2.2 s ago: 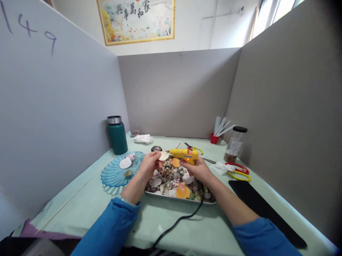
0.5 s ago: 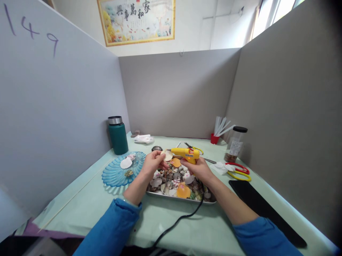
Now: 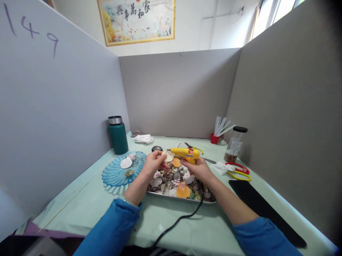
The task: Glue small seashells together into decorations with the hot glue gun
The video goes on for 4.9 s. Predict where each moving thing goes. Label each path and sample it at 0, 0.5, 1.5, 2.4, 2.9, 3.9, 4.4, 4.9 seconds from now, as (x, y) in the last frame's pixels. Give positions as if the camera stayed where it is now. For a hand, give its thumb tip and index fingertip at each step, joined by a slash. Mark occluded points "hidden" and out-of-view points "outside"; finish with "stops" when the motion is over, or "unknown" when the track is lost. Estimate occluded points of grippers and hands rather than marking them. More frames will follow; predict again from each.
yellow hot glue gun: (187, 154) (187, 153) (188, 153) (188, 154) (187, 167) (187, 181) stops
flat cream seashell: (168, 156) (169, 156) (166, 155) (167, 156) (162, 153) (161, 152) (171, 156) (174, 157)
small slender shell piece: hidden hidden hidden hidden hidden (166, 164) (174, 151) (175, 151)
left hand: (168, 154)/(167, 156) (168, 154)/(166, 156) (166, 153)/(165, 156) (166, 154)/(166, 156) (162, 151)/(161, 154) (160, 150)/(159, 152) (171, 155)/(170, 153) (175, 155)/(173, 154)
right hand: (182, 161)/(181, 160) (182, 161)/(182, 160) (183, 161)/(183, 163) (182, 161)/(183, 162) (191, 172)/(190, 165) (175, 169)/(169, 171) (178, 149)/(179, 148) (179, 149)/(180, 151)

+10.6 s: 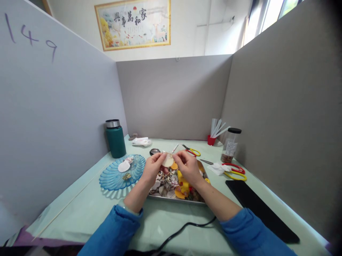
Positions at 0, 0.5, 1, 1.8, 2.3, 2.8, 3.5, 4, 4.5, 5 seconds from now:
yellow hot glue gun: (184, 183) (184, 183) (184, 183) (184, 183) (184, 183) (184, 183) (188, 154) (179, 156) (180, 155) (177, 161)
flat cream seashell: (168, 161) (169, 162) (170, 162) (170, 161) (170, 161) (166, 158) stops
small slender shell piece: (170, 155) (170, 155) (170, 156) (171, 156) (170, 155) (167, 153) (163, 152) hidden hidden hidden
left hand: (167, 154)/(169, 158) (169, 157)/(170, 161) (172, 159)/(173, 160) (171, 158)/(173, 158) (169, 157)/(171, 160) (164, 154)/(165, 157) stops
right hand: (174, 156)/(175, 161) (173, 159)/(172, 155) (174, 157)/(173, 157) (175, 158)/(173, 157) (175, 158)/(174, 156) (178, 162)/(180, 163) (186, 160)/(186, 156) (178, 164)/(177, 164) (177, 164)/(177, 163) (177, 166)/(179, 167)

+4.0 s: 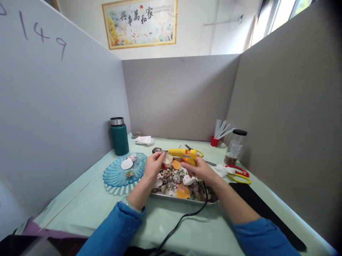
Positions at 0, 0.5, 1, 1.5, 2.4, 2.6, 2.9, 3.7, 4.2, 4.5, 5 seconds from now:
yellow hot glue gun: (185, 155) (185, 155) (182, 161) (179, 164) stops
right hand: (181, 163)/(180, 164) (180, 163)/(180, 162) (179, 166)/(182, 166) (185, 172)/(177, 164) stops

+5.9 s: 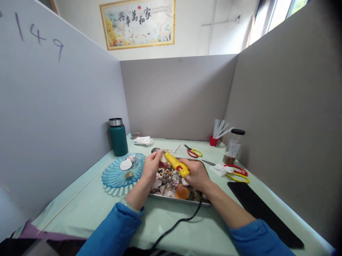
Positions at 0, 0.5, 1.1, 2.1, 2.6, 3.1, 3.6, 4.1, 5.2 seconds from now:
right hand: (183, 172)/(176, 165) (185, 171)/(178, 164) (185, 171)/(178, 164) (185, 171)/(178, 163) (185, 171)/(177, 163) (184, 172)/(177, 164) (181, 166)/(180, 166) stops

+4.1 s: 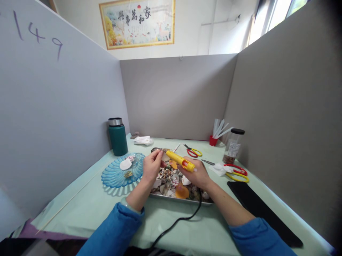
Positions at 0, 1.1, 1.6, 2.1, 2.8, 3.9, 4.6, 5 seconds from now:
yellow hot glue gun: (181, 161) (182, 161) (182, 159) (182, 159) (181, 162) (180, 162) (182, 160) (180, 168)
right hand: (179, 166)/(181, 168) (180, 165)/(181, 166) (181, 164)/(182, 166) (181, 164)/(183, 166) (183, 168)/(179, 164) (183, 169)/(178, 164) (182, 165)/(181, 164) (186, 175)/(186, 171)

